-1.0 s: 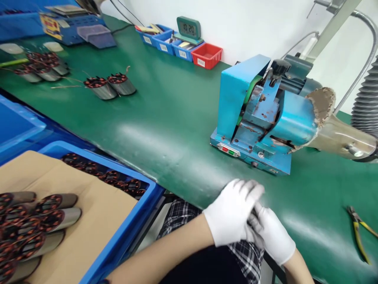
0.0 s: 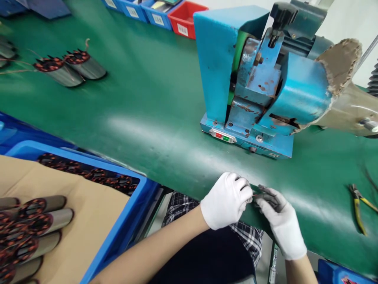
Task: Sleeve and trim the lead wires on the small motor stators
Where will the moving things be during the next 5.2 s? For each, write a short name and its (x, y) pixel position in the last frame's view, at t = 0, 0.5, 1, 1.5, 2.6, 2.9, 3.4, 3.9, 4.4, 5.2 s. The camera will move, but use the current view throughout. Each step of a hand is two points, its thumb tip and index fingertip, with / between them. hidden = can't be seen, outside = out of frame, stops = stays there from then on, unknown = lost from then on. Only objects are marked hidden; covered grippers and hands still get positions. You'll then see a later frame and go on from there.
small motor stator with copper windings: hidden hidden (238, 191) (247, 194) (249, 207) (237, 183) (239, 183) (239, 181) (239, 191) (238, 197)
left hand: (245, 200)/(247, 199) (242, 200)/(246, 199) (243, 210)/(249, 181) (255, 216)/(257, 208) (247, 223)/(257, 193) (234, 191)/(236, 171) (237, 190)/(243, 187) (240, 192)/(244, 191) (245, 208)/(248, 181) (232, 200)/(250, 189)
right hand: (258, 198)/(258, 190) (260, 202)/(261, 195) (255, 194)/(248, 189) (270, 199)/(261, 208) (265, 205)/(259, 208) (248, 186)/(242, 186) (247, 191)/(240, 190) (245, 188)/(240, 190) (251, 188)/(248, 194) (249, 191)/(246, 201)

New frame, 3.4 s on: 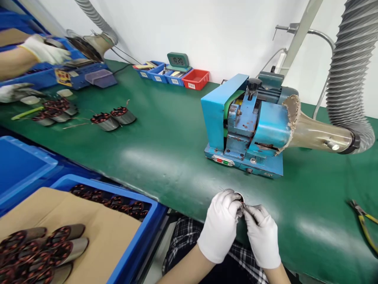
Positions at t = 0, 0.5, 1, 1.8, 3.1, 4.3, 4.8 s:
small motor stator with copper windings: (239, 201) (239, 200) (239, 209) (237, 214) hidden hidden (213, 189)
yellow-handled cutting pliers: (363, 218) (363, 218) (363, 218) (363, 218) (321, 220) (254, 232) (268, 215)
left hand: (237, 208)/(242, 204) (239, 209)/(243, 209) (246, 226)/(246, 199) (233, 218)/(247, 205) (243, 209)/(245, 211) (240, 212)/(243, 216) (223, 193)/(222, 188)
right hand: (246, 209)/(241, 210) (245, 207)/(241, 209) (248, 204)/(247, 212) (246, 207)/(246, 218) (307, 220)/(312, 215) (249, 229)/(249, 235) (280, 206)/(274, 199)

